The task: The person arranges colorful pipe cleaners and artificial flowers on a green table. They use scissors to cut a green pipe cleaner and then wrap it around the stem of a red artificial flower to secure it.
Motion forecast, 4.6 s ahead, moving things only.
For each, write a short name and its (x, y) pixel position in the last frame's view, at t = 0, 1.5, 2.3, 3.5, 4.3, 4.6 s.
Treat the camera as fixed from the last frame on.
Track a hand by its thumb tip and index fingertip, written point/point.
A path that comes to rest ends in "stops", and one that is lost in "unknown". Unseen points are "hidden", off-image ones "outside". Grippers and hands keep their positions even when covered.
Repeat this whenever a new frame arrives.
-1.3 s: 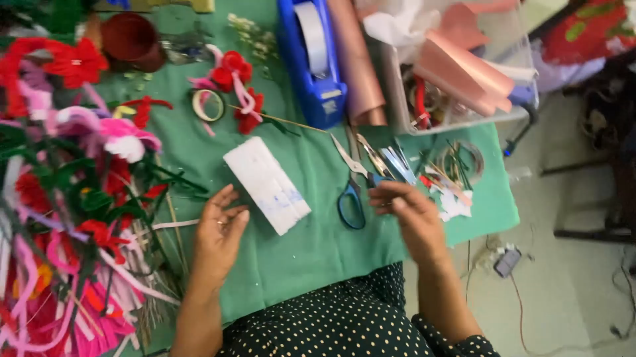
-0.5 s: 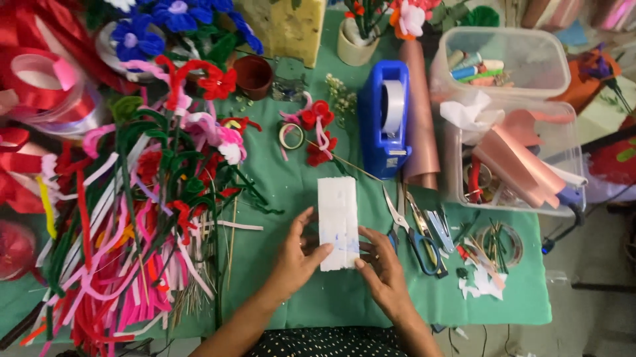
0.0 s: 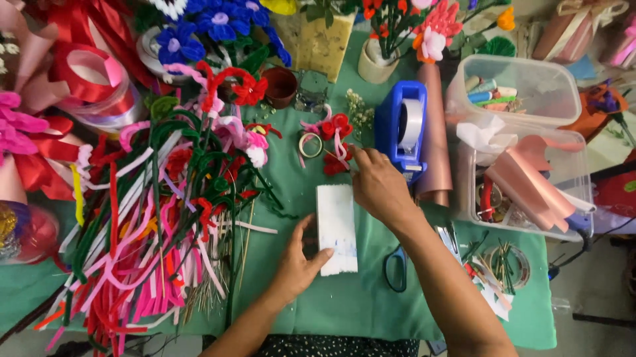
white foam block: (337, 229) (340, 233) (330, 211) (329, 219) stops
thin wooden skewer: (351, 167) hidden (356, 132) stops
green floral tape roll: (310, 145) (296, 150) (291, 140) stops
left hand: (330, 250)/(312, 216) (333, 253)/(317, 221) (324, 235)/(309, 199) (334, 266)/(312, 218) (329, 278)/(308, 227) (326, 275)/(306, 229)
right hand: (356, 174)/(351, 146) (296, 151)/(307, 151) (475, 282)/(469, 269) (543, 225)/(535, 225) (550, 315)/(554, 311) (549, 324)/(554, 331)

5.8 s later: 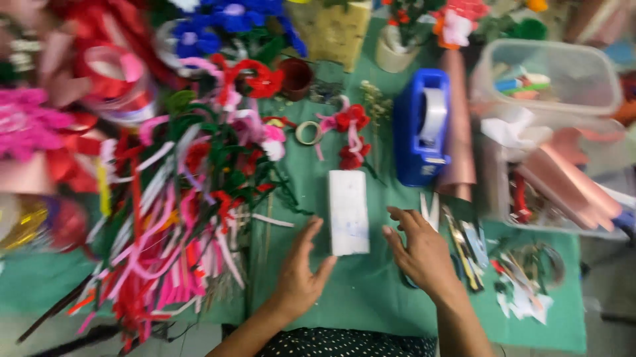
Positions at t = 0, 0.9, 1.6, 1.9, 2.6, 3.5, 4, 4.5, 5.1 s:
white foam block: (349, 212) (351, 204) (315, 217) stops
pink and white pipe-cleaner flower with leafy stem: (260, 154) (260, 154) (260, 154) (257, 144) (221, 110) (297, 3) (310, 115) (234, 112) (234, 112)
long green wrapped stem: hidden hidden hidden hidden (244, 264) (244, 264) (244, 264) (243, 261) (200, 268)
left hand: (332, 259)/(318, 223) (196, 196)/(187, 175) (216, 180)/(204, 165) (207, 175)/(200, 165) (223, 171)/(191, 146) (255, 180)/(244, 169) (242, 193)/(244, 165) (241, 178)/(241, 167) (226, 185)/(216, 163)
right hand: (385, 230)/(387, 210) (377, 214)/(385, 184) (375, 213)/(383, 187) (310, 210)/(301, 185) (238, 133)/(230, 121) (347, 7)/outside (329, 122)/(323, 110) (275, 160)/(281, 153) (299, 143)/(301, 139)

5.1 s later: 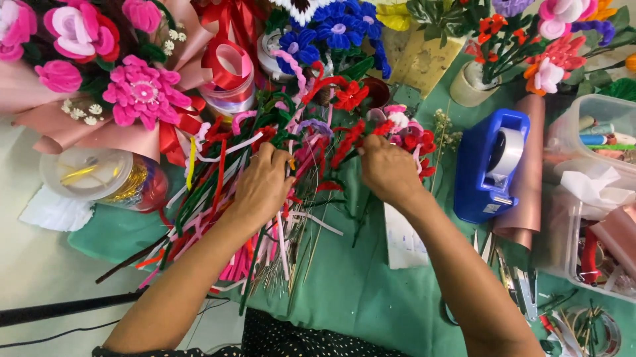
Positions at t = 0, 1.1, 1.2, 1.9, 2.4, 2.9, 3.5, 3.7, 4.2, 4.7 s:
red three-spike pipe-cleaner flower: (323, 149) (311, 137) (312, 138) (344, 136) (323, 141) (298, 136) (271, 138) (261, 139) (257, 141) (207, 161)
long green wrapped stem: (255, 253) (260, 240) stops
left hand: (291, 182)/(287, 160) (291, 171)/(292, 169) (294, 175)/(297, 172) (310, 192)/(317, 179) (308, 198)/(311, 182) (293, 189)/(297, 179) (273, 183)/(275, 176) (266, 180)/(269, 174) (265, 182)/(268, 175) (233, 215)/(230, 203)
right hand: (366, 156)/(369, 153) (345, 154)/(345, 122) (352, 143)/(349, 127) (345, 148)/(342, 157) (336, 175)/(324, 174) (361, 197)/(362, 198) (357, 201)/(351, 199) (339, 210)/(336, 211) (328, 241)/(328, 245) (327, 149)/(333, 152)

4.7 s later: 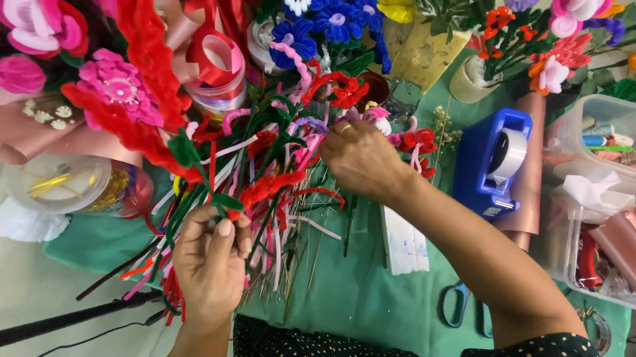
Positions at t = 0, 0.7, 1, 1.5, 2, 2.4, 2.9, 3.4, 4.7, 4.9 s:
red three-spike pipe-cleaner flower: (199, 169) (200, 183) (189, 214) (205, 211) (305, 157) (372, 173) (404, 181) (380, 168) (320, 174) (329, 173)
left hand: (228, 228)/(225, 215) (226, 236)/(225, 223) (224, 268)/(217, 255) (243, 276)/(239, 262) (304, 221)/(308, 202) (363, 227)/(365, 213) (373, 232)/(372, 208) (367, 224)/(362, 205) (357, 225)/(354, 218) (369, 234)/(364, 218)
right hand: (327, 152)/(333, 155) (308, 278)/(308, 275) (303, 268)/(303, 270) (367, 202)/(359, 201) (348, 165)/(351, 146) (367, 219)/(360, 207) (392, 215)/(392, 209) (365, 240)/(352, 251) (366, 248)/(363, 251) (368, 252)/(368, 252)

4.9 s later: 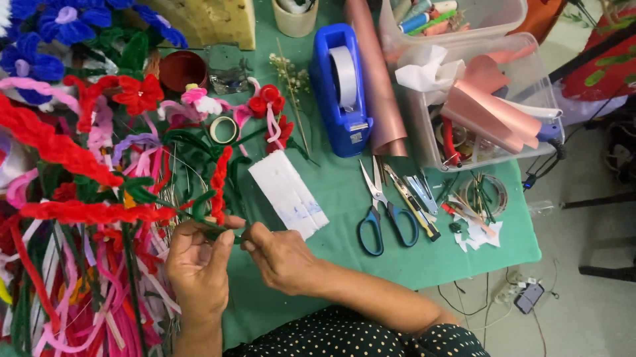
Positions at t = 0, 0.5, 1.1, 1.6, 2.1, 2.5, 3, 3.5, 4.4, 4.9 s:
blue-handled scissors: (382, 205) (382, 204) (387, 204) (394, 205) (420, 214) (401, 210) (366, 195) (358, 196) stops
red three-spike pipe-cleaner flower: (149, 196) (198, 189) (207, 190) (201, 191) (200, 191) (203, 193) (218, 188) (215, 185) (264, 157) (285, 154)
curved red pipe-cleaner flower sprig: (94, 94) (94, 94) (94, 94) (94, 94) (94, 94) (94, 94) (94, 94) (94, 94) (94, 94) (48, 84)
light pink pipe-cleaner flower sprig: (55, 94) (55, 94) (55, 94) (55, 94) (55, 94) (55, 94) (55, 94) (55, 94) (55, 94) (13, 79)
left hand: (230, 233)/(216, 221) (245, 232)/(235, 223) (239, 241)/(233, 233) (231, 245)/(228, 237) (234, 243)/(228, 230) (234, 241)/(228, 226) (242, 242)/(234, 225) (245, 243)/(237, 225) (114, 235)/(96, 216) (77, 199)/(47, 173)
right hand: (252, 245)/(252, 245) (378, 230)/(401, 226) (390, 234)/(410, 224) (401, 234)/(413, 223) (433, 236)/(433, 237) (398, 236)/(402, 224) (366, 217)/(385, 205) (367, 216)/(368, 196) (295, 221)/(295, 236) (316, 219)/(312, 229)

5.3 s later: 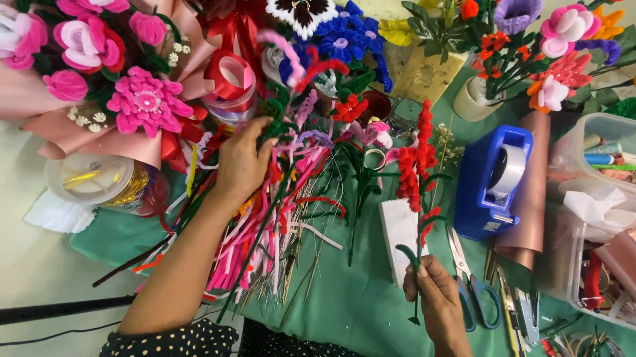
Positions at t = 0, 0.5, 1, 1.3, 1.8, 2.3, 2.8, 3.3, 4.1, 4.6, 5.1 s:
red three-spike pipe-cleaner flower: (419, 203) (423, 202) (420, 204) (416, 201) (401, 197) (310, 164) (279, 153) (276, 148) (279, 148) stops
curved red pipe-cleaner flower sprig: (316, 71) (269, 83) (282, 92) (278, 94) (278, 94) hidden hidden hidden hidden hidden hidden
light pink pipe-cleaner flower sprig: (292, 60) (301, 68) (301, 68) (303, 68) (208, 23) (216, 86) (291, 145) (291, 114) (313, 121) (321, 124) (322, 137)
hot pink pipe cleaner: hidden hidden hidden hidden (250, 161) (274, 234) (315, 287) (330, 234) hidden hidden hidden
left hand: (274, 140)/(270, 121) (239, 174)/(229, 160) (285, 160)/(260, 137) (279, 149)/(268, 146) (224, 125)/(224, 121) (239, 192)/(245, 186) (295, 234)/(302, 229) (305, 200)/(309, 196) (340, 215)/(336, 208) (349, 217)/(345, 211) (359, 238)/(346, 217)
right hand: (420, 268)/(413, 278) (423, 268)/(414, 277) (426, 273)/(416, 284) (421, 273)/(409, 283) (407, 267)/(395, 275) (321, 227)/(320, 237) (316, 195)/(315, 198) (343, 246)/(345, 262) (346, 234)/(357, 244) (359, 246)/(363, 251) (369, 245)/(372, 258)

